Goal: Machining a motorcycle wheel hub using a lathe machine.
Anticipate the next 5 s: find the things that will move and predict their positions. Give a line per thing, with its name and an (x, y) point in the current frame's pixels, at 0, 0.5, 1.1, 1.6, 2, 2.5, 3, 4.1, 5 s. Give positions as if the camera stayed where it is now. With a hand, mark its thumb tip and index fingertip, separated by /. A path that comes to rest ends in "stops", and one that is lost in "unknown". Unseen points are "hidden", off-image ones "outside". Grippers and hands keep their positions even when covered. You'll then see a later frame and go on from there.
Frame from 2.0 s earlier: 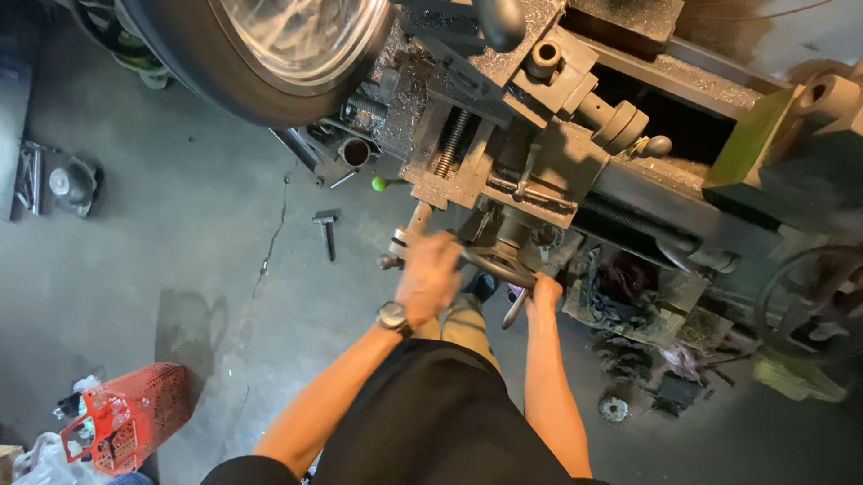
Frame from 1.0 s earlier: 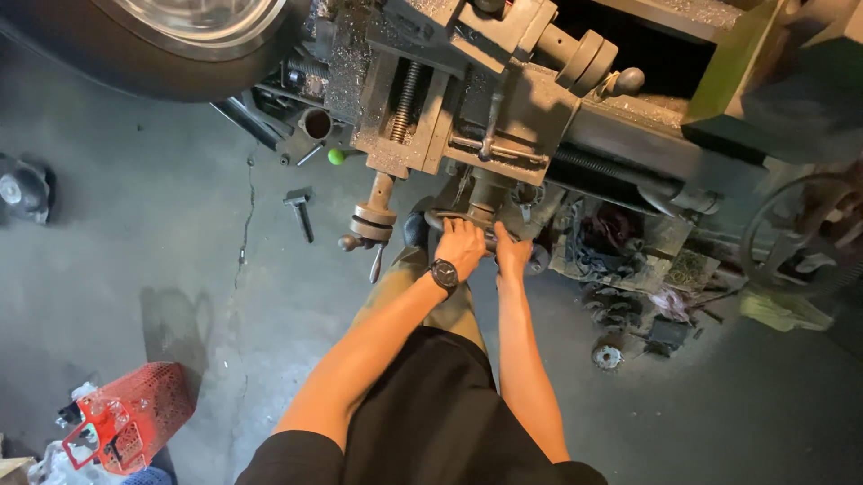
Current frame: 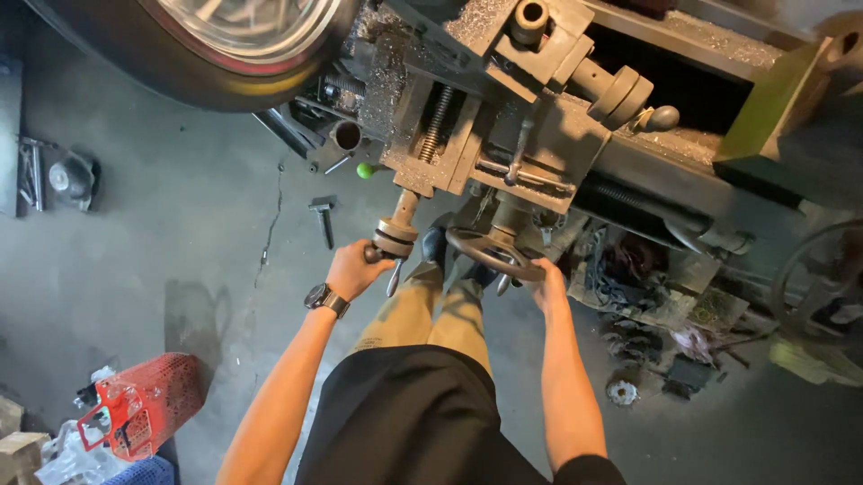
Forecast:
left hand: (389, 265)/(373, 251) (392, 258)/(378, 257) (489, 237)/(462, 246) (463, 236)/(466, 240) (454, 222)/(456, 232) (480, 234)/(450, 241) (461, 231)/(459, 247) (474, 230)/(441, 225) (488, 236)/(485, 240)
right hand: (537, 259)/(529, 260) (526, 278)/(526, 272) (488, 260)/(510, 264) (508, 276)/(516, 259) (492, 266)/(509, 269) (478, 256)/(502, 252) (514, 271)/(526, 257) (483, 259)/(511, 257) (492, 262)/(515, 261)

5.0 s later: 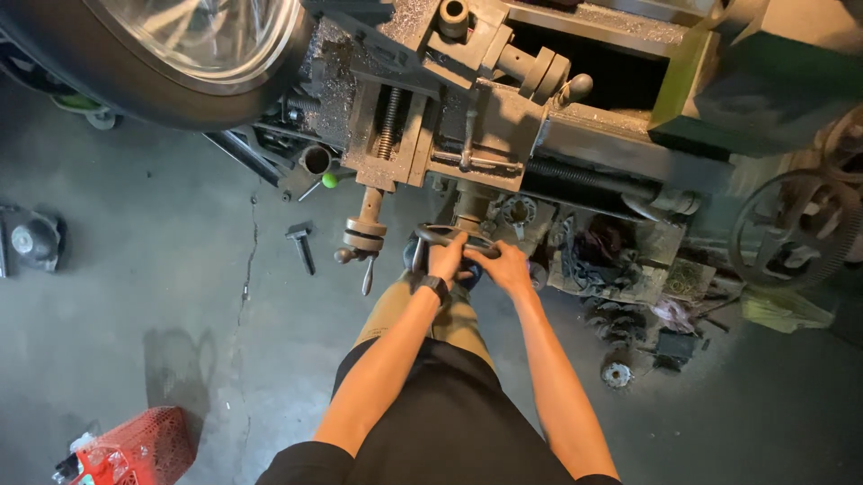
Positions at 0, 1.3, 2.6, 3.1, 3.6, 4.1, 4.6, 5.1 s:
left hand: (463, 232)/(461, 238) (440, 229)/(444, 234) (447, 232)/(450, 236) (431, 225)/(442, 239) (418, 256)/(413, 248) (372, 250)/(347, 229) stops
right hand: (469, 255)/(492, 254) (480, 257)/(496, 259) (468, 257)/(487, 257) (456, 253)/(475, 243) (446, 247)/(480, 255) (440, 245)/(473, 253) (433, 241)/(468, 247) (424, 240)/(460, 244)

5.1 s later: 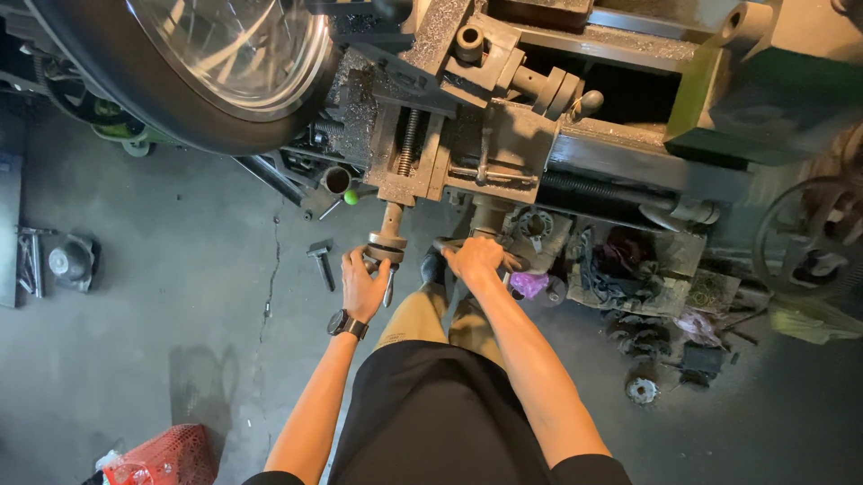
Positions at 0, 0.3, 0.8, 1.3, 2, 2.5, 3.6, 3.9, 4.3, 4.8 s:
left hand: (388, 263)/(366, 247) (385, 263)/(363, 248) (385, 266)/(364, 248) (385, 272)/(370, 261) (378, 271)/(366, 267) (453, 266)/(450, 239) (488, 268)/(466, 253) (489, 268)/(472, 255) (478, 264)/(468, 244) (494, 267)/(474, 252)
right hand: (440, 250)/(475, 254) (435, 249)/(471, 253) (435, 249)/(465, 248) (439, 249)/(473, 256) (504, 251)/(505, 252) (510, 256)/(507, 247) (500, 244)/(512, 249) (506, 250)/(509, 246) (516, 251)/(516, 250) (517, 245)/(519, 250)

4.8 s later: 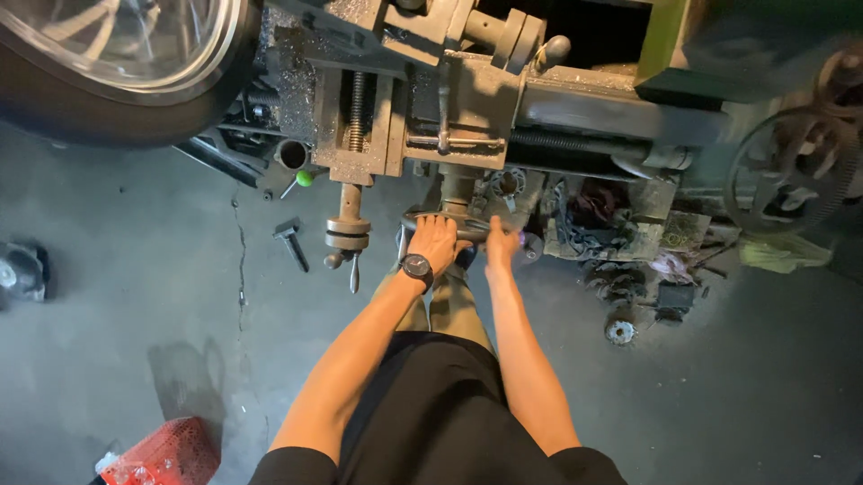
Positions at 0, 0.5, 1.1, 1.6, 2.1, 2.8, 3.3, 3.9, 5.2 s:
left hand: (471, 243)/(449, 229) (470, 243)/(458, 233) (459, 250)/(448, 227) (477, 249)/(457, 235) (461, 250)/(456, 225) (471, 248)/(453, 234) (484, 251)/(467, 238) (465, 252)/(455, 229) (348, 235)/(342, 242)
right hand: (494, 216)/(497, 220) (484, 224)/(493, 217) (492, 227)/(494, 225) (481, 221)/(496, 225) (491, 231)/(496, 224) (505, 222)/(503, 223) (490, 226)/(492, 226) (500, 227)/(493, 231) (498, 235)/(497, 237)

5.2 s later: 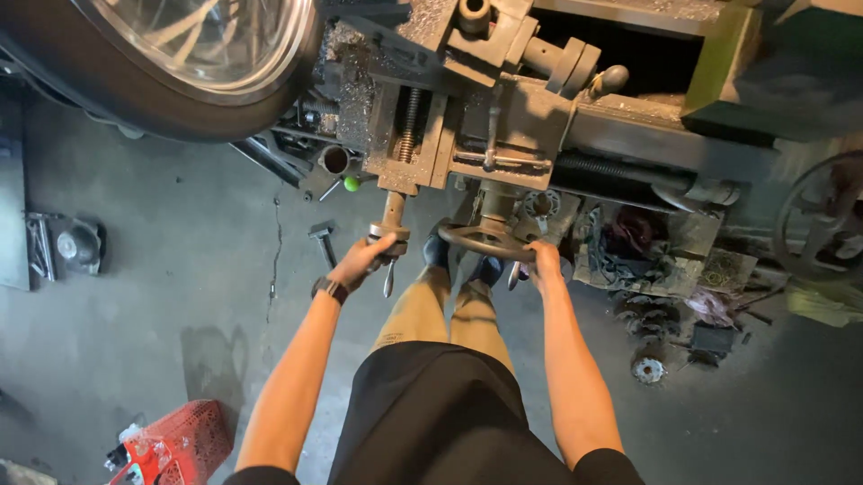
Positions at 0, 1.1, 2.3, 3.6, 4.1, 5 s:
left hand: (382, 234)/(375, 241) (459, 256)/(445, 255) (478, 231)/(478, 237) (458, 228)/(459, 236) (480, 245)/(460, 242) (489, 252)/(473, 239)
right hand: (528, 243)/(527, 245) (511, 253)/(512, 244) (479, 250)/(498, 245) (455, 244)/(481, 244) (510, 227)/(518, 226) (523, 235)/(524, 228)

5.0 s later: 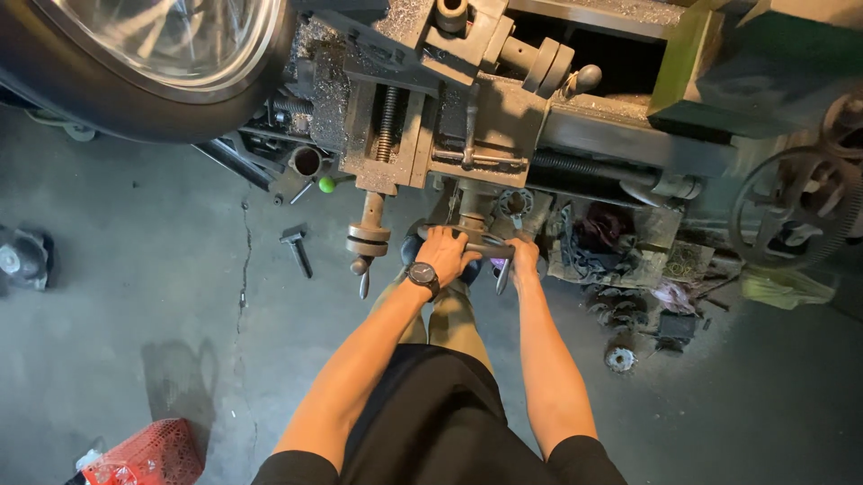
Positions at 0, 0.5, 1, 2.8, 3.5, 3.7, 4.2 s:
large spoked metal handwheel: (467, 241) (463, 256) (471, 269) (241, 290) hidden hidden hidden
left hand: (478, 255)/(462, 243) (508, 283)/(503, 263) (454, 297)/(456, 284) (180, 155)/(189, 156) outside outside outside
right hand: (509, 238)/(509, 231) (469, 281)/(476, 268) (473, 300)/(468, 292) (192, 262)/(189, 241) (61, 206)/(67, 204) (23, 210)/(35, 208) outside

